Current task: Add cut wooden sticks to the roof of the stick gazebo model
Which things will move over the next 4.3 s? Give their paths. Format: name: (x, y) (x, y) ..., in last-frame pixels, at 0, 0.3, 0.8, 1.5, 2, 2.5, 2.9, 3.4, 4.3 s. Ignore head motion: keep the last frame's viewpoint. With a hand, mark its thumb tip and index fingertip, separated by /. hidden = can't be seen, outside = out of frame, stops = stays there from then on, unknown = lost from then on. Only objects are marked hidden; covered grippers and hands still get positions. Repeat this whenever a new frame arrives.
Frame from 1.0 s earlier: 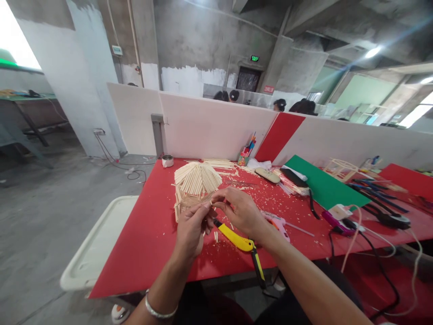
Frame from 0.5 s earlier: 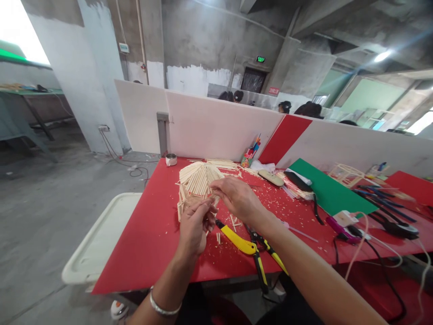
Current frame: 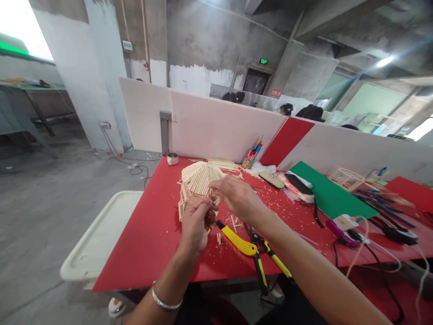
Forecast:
short cut wooden stick: (211, 195) (211, 194) (228, 228) (256, 220) (254, 216) hidden hidden hidden hidden
left hand: (213, 198)/(215, 200) (213, 199)/(213, 201) (230, 227)/(229, 227) (260, 224)/(258, 226) (248, 213)/(249, 221) (239, 215)/(241, 218) (241, 211)/(241, 218) (243, 210)/(240, 212) (253, 216)/(246, 225)
right hand: (221, 193)/(207, 189) (221, 193)/(207, 189) (233, 228)/(228, 220) (261, 222)/(256, 225) (261, 214)/(253, 213) (276, 188)/(271, 194) (257, 198)/(256, 197) (256, 203)/(256, 201) (253, 218)/(245, 220)

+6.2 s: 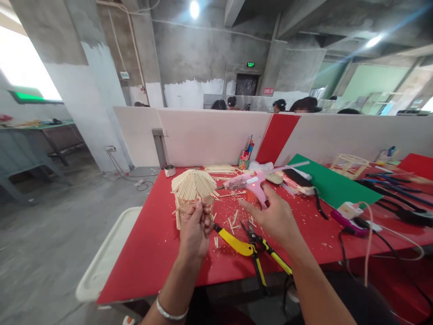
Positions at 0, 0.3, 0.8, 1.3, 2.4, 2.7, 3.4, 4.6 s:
pink hot glue gun: (252, 182) (226, 170) (221, 173) (213, 173) (198, 167) (197, 169) (198, 170) (202, 171)
short cut wooden stick: (200, 200) (199, 198) (190, 199) (188, 198) (179, 199) stops
left hand: (203, 201)/(204, 205) (203, 199)/(203, 203) (194, 201)/(194, 203) (191, 201)/(191, 203) (181, 201)/(184, 205) (181, 202)/(185, 206) (183, 201)/(186, 207) (185, 203)/(188, 206)
right hand: (244, 200)/(253, 188) (232, 186)/(233, 170) (226, 186)/(227, 172) (220, 186)/(219, 171) (207, 179)/(206, 165) (206, 180)/(205, 166) (208, 181)/(206, 168) (213, 180)/(210, 172)

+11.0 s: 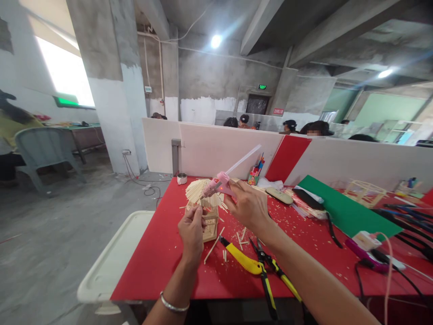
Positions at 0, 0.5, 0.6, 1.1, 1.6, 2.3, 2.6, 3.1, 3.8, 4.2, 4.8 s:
pink hot glue gun: (221, 182) (221, 182) (221, 182) (221, 184) (219, 184) (221, 187) (230, 189) (288, 229) (305, 241) (304, 239) (300, 238)
short cut wooden stick: (200, 203) (200, 203) (200, 203) (200, 204) (199, 205) (200, 205) (198, 212) (187, 231) hidden hidden hidden
left hand: (203, 206)/(205, 211) (203, 206)/(205, 211) (203, 206)/(205, 211) (203, 207)/(205, 211) (203, 207)/(204, 211) (203, 208)/(204, 211) (198, 215)/(199, 213) (188, 232)/(188, 230) (241, 243)/(244, 245) (245, 225)/(248, 228) (247, 219)/(248, 221)
right hand: (228, 194)/(225, 180) (229, 194)/(225, 181) (230, 195)/(225, 181) (229, 196)/(226, 182) (227, 195)/(224, 182) (228, 199)/(225, 185) (230, 201)/(234, 188) (288, 239)/(292, 235) (308, 246)/(309, 248) (309, 244)/(309, 245) (306, 246)/(307, 242)

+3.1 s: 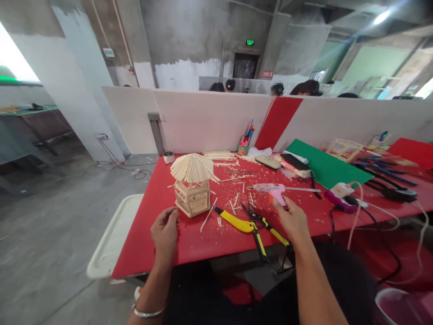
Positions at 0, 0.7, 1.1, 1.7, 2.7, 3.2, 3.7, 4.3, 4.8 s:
pink hot glue gun: (274, 191) (288, 199) (287, 198) (284, 198) stops
left hand: (177, 210)/(177, 208) (231, 210)/(234, 212) (234, 194)/(237, 197) (236, 188)/(237, 190) (252, 173)/(250, 171) (234, 169)/(231, 166) (235, 168)/(232, 165) (238, 166)/(235, 165) (239, 164)/(235, 163)
right hand: (274, 200)/(277, 196) (291, 203)/(292, 204) (292, 201)/(291, 202) (289, 203)/(290, 200) (268, 201)/(261, 197) (262, 204)/(253, 200) stops

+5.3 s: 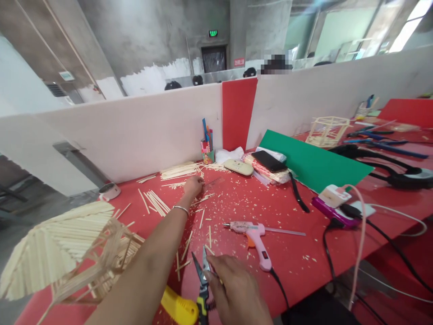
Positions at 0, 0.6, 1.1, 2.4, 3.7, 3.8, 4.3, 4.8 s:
thin wooden stick: hidden hidden hidden hidden (171, 190) (173, 191) (182, 207) (186, 207)
left hand: (204, 182)/(202, 179) (196, 185)/(193, 182) (203, 187)/(201, 183) (172, 251)/(177, 233) (153, 243)/(170, 233) (154, 243)/(170, 234) (153, 243)/(175, 236) (158, 243)/(174, 239)
right hand: (213, 272)/(204, 260) (212, 272)/(203, 260) (213, 270)/(205, 257) (189, 244)/(187, 247) (180, 192)/(182, 187) (181, 192)/(183, 188) (187, 204)/(189, 200) (193, 195)/(194, 191)

